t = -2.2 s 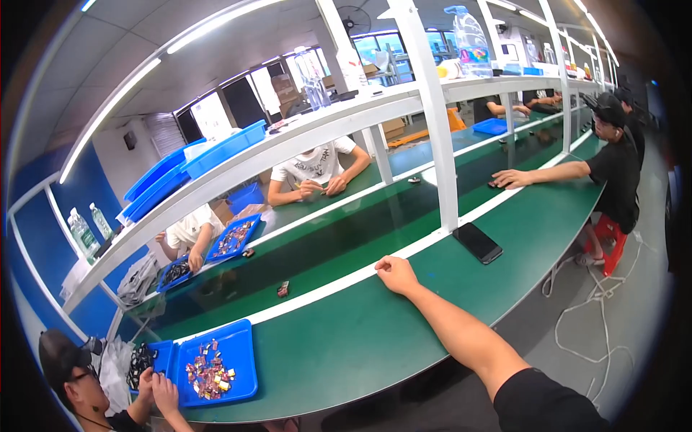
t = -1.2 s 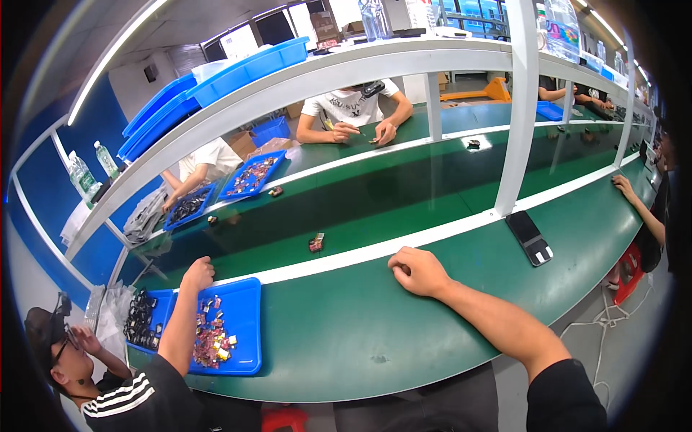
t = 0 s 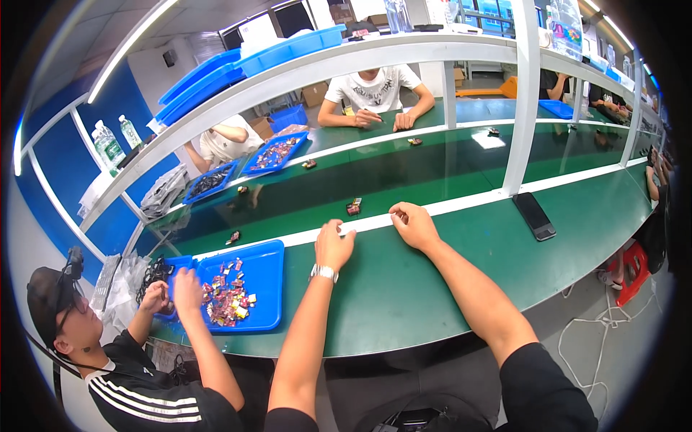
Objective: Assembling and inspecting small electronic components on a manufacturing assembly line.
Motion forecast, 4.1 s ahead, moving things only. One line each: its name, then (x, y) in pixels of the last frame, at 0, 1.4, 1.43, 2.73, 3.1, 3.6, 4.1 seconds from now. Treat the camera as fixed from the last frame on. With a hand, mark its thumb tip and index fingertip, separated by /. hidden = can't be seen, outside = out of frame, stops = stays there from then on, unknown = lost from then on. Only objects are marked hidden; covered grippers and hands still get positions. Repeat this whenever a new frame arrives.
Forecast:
black watch casing with wired red circuit board: (354, 206) (375, 238) (377, 238) (375, 232) stops
left hand: (354, 231)/(340, 225) (371, 252)/(376, 234) (372, 252)/(377, 235) (374, 239)/(367, 237) (370, 237)/(365, 235) (370, 236)/(366, 232) (371, 240)/(371, 232)
right hand: (395, 217)/(394, 215) (410, 244)/(401, 238) (409, 245)/(403, 238) (397, 239)/(390, 233) (394, 238)/(387, 231) (395, 240)/(391, 237) (388, 240)/(385, 235)

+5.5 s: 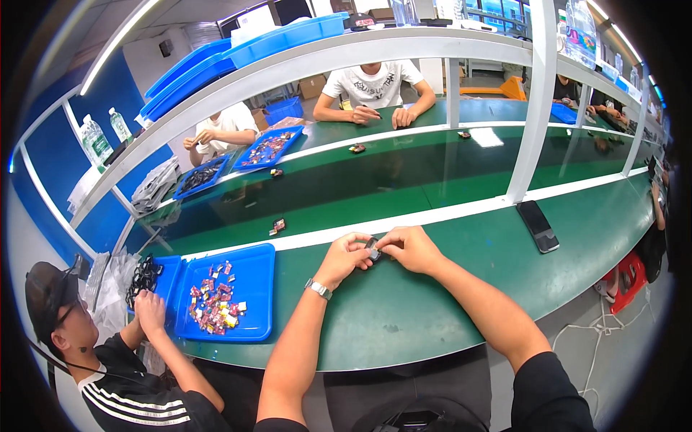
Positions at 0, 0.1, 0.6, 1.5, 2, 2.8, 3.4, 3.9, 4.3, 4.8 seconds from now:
black watch casing with wired red circuit board: (373, 249) (373, 250) (372, 250) (376, 237) (377, 234) (377, 241) (370, 243) (369, 243) (367, 242) (355, 239)
left hand: (369, 250)/(371, 240) (370, 252)/(372, 241) (369, 250)/(372, 236) (374, 245)/(375, 227) (373, 240)/(373, 227) (374, 248)/(375, 239) (371, 246)/(369, 234) (373, 248)/(372, 237) (371, 246)/(372, 235) (359, 243)/(358, 232)
right hand: (384, 250)/(379, 245) (383, 252)/(379, 245) (383, 242)/(379, 238) (380, 243)/(380, 237) (383, 241)/(382, 238) (385, 246)/(382, 225) (384, 250)/(378, 228) (383, 246)/(379, 235) (381, 251)/(379, 246) (382, 256)/(382, 252)

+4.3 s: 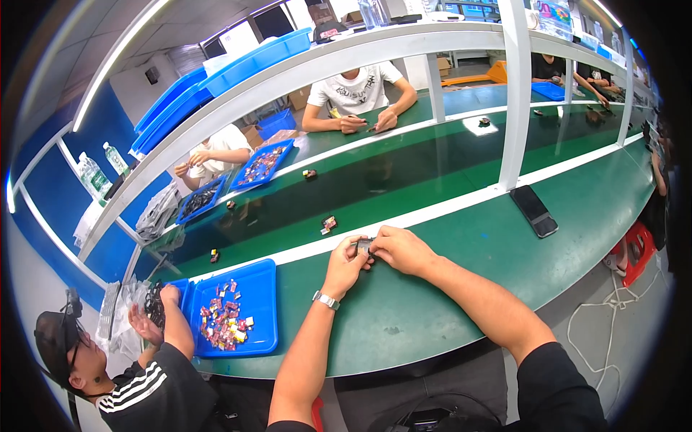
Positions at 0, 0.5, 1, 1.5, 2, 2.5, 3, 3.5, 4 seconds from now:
black watch casing with wired red circuit board: (363, 247) (352, 246) (352, 247) (354, 245) (363, 245) (338, 255) (245, 316) (247, 310) hidden
black watch casing with wired red circuit board: (329, 225) (329, 225) (329, 225) (329, 225) (329, 225) (350, 217) (363, 212) (378, 253) (374, 246)
left hand: (367, 251)/(367, 240) (356, 249)/(354, 238) (357, 248)/(355, 235) (357, 247)/(356, 233) (367, 248)/(369, 247) (341, 254)/(345, 252) (244, 305)/(245, 306) (250, 309)/(247, 304) (252, 299)/(246, 290)
right hand: (378, 255)/(374, 250) (380, 260)/(379, 255) (380, 254)/(375, 250) (375, 240)/(374, 236) (375, 242)/(379, 239) (351, 219)/(366, 201) (364, 213)/(365, 198) (381, 247)/(379, 228) (388, 243)/(386, 223)

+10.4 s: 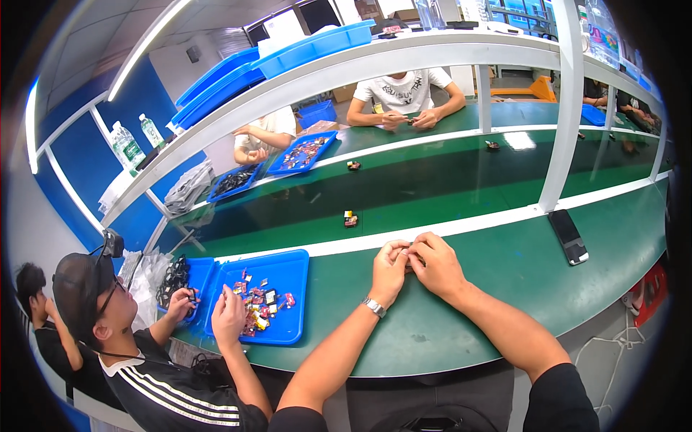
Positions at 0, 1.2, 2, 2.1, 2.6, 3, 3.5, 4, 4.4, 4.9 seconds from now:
black watch casing with wired red circuit board: (409, 257) (437, 231) (482, 192) stops
black watch casing with red board and yellow battery: (350, 219) (350, 219) (350, 219) (350, 219) (350, 219) (350, 219) (350, 219) (410, 219) (400, 253) (422, 235)
left hand: (406, 250)/(408, 243) (408, 242)/(407, 234) (425, 254)/(428, 253) (424, 256)/(427, 255) (425, 257)/(428, 257) (424, 259)/(422, 260) (418, 260)/(419, 260) (412, 254)/(414, 252) (375, 237)/(381, 236) (287, 292)/(276, 297)
right hand: (413, 255)/(414, 251) (423, 236)/(426, 225) (296, 290)/(296, 278) (293, 301)/(294, 293) (276, 292)/(272, 279) (324, 230)/(320, 221) (408, 216)/(425, 199) (417, 227)/(424, 204) (410, 261)/(406, 231) (420, 247)/(420, 221)

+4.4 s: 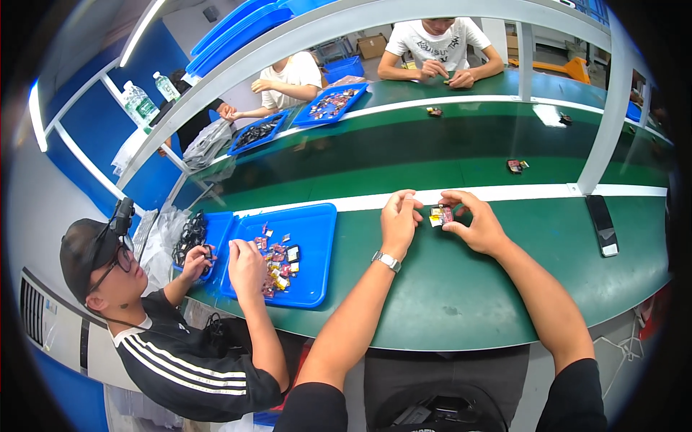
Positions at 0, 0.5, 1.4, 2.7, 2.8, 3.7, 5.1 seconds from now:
black watch casing with red board and yellow battery: (442, 215) (464, 198) (452, 211) (450, 208) (450, 209) (449, 212) (444, 208)
left hand: (410, 195)/(416, 195) (310, 249)/(298, 254) (434, 206)/(443, 198) (439, 211)/(445, 199) (440, 211)/(446, 199) (438, 213)/(445, 201) (445, 206)/(451, 196)
right hand: (446, 224)/(444, 192) (456, 211)/(458, 183) (457, 217)/(447, 192) (454, 220)/(453, 215) (455, 221)/(454, 216) (450, 220)/(450, 217) (451, 218)/(447, 210)

